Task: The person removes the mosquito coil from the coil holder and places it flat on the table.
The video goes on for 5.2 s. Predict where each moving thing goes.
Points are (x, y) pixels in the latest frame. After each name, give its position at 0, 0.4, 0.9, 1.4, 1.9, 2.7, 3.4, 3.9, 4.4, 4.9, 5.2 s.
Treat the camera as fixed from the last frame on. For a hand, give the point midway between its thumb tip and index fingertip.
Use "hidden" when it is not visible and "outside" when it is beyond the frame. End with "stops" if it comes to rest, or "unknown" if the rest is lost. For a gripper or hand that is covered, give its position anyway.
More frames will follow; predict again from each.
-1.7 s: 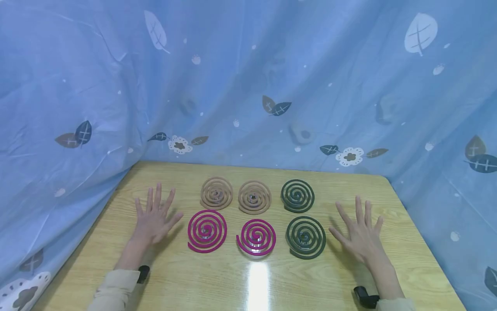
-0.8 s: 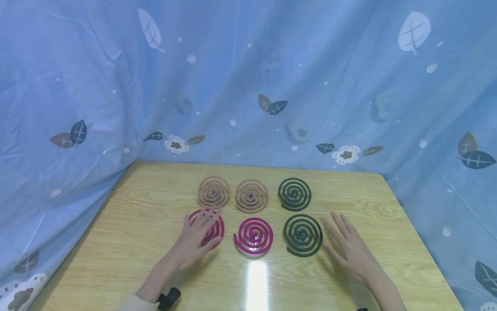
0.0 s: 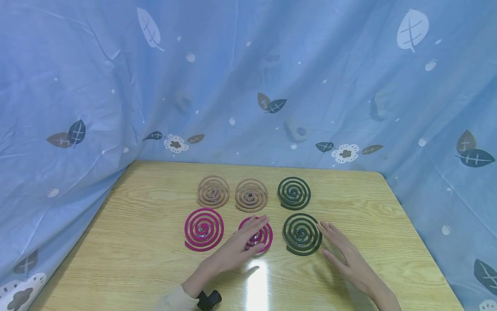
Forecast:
left hand: (268, 233) (284, 233) (288, 232) (290, 232) (290, 232) (289, 231) (289, 232) (290, 231) stops

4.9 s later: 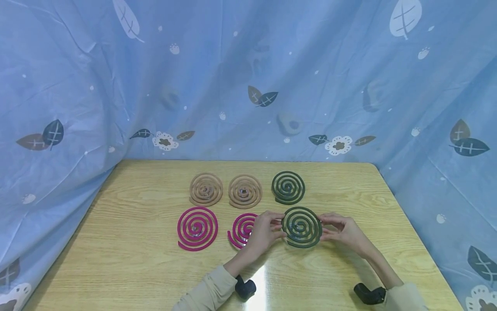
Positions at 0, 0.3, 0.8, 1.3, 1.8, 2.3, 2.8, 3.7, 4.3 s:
dark green mosquito coil: (301, 226) (304, 228) (309, 230) (317, 236) (322, 241) (326, 246) (330, 247) (329, 238) (328, 237)
left hand: (287, 228) (289, 229) (295, 231) (302, 237) (307, 242) (311, 247) (314, 247) (314, 237) (314, 236)
right hand: (322, 230) (323, 231) (329, 233) (338, 237) (343, 241) (347, 246) (351, 248) (349, 240) (348, 240)

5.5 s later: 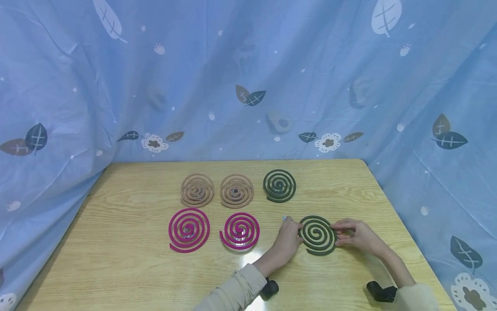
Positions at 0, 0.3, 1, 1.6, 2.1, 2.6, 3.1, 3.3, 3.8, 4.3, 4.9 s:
left hand: (305, 235) (305, 236) (293, 208) (285, 191) (284, 182) (275, 179) (270, 181) stops
right hand: (336, 238) (336, 237) (325, 213) (309, 199) (303, 189) (297, 184) stops

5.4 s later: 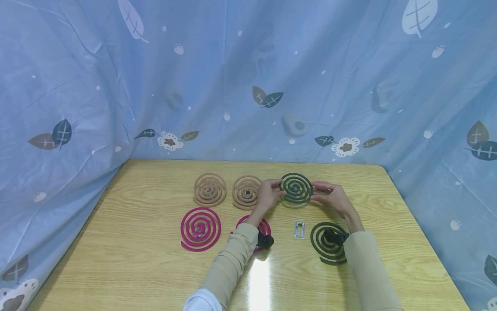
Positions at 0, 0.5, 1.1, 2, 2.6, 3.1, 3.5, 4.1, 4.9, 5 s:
dark green mosquito coil: (296, 188) (299, 188) (306, 190) (315, 195) (321, 198) (322, 199) (323, 198) stops
left hand: (286, 187) (289, 186) (294, 189) (304, 195) (309, 198) stops
right hand: (313, 192) (318, 192) (324, 193) (335, 197) (340, 199) stops

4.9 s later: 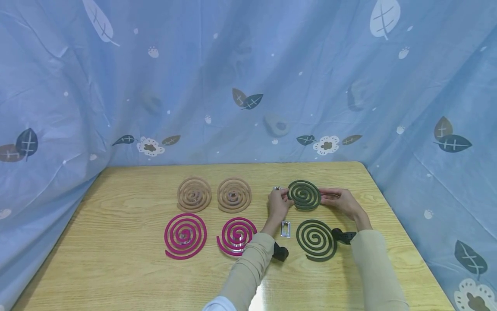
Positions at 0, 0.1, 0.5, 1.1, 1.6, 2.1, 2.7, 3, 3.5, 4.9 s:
left hand: (293, 196) (293, 196) (292, 196) (292, 196) (292, 196) (293, 195) (308, 194) (307, 202) (294, 214) (232, 229)
right hand: (323, 197) (323, 197) (321, 197) (321, 198) (320, 198) (321, 198) (325, 195) (320, 201) (313, 211) (267, 245)

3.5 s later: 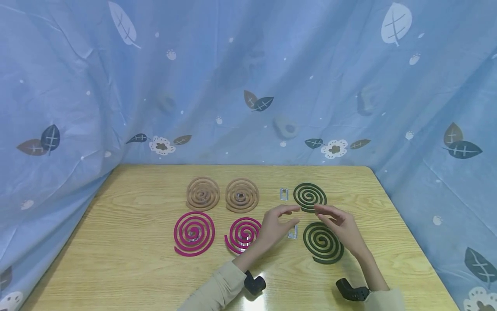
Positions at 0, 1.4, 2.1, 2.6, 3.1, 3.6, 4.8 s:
magenta mosquito coil: (245, 236) (245, 236) (245, 236) (245, 236) (245, 236) (247, 235) (264, 245)
left hand: (302, 215) (240, 228) (238, 228) (235, 230) (233, 231) (234, 229) (249, 246)
right hand: (320, 213) (275, 245) (266, 243) (263, 237) (262, 239) (264, 238) (282, 246)

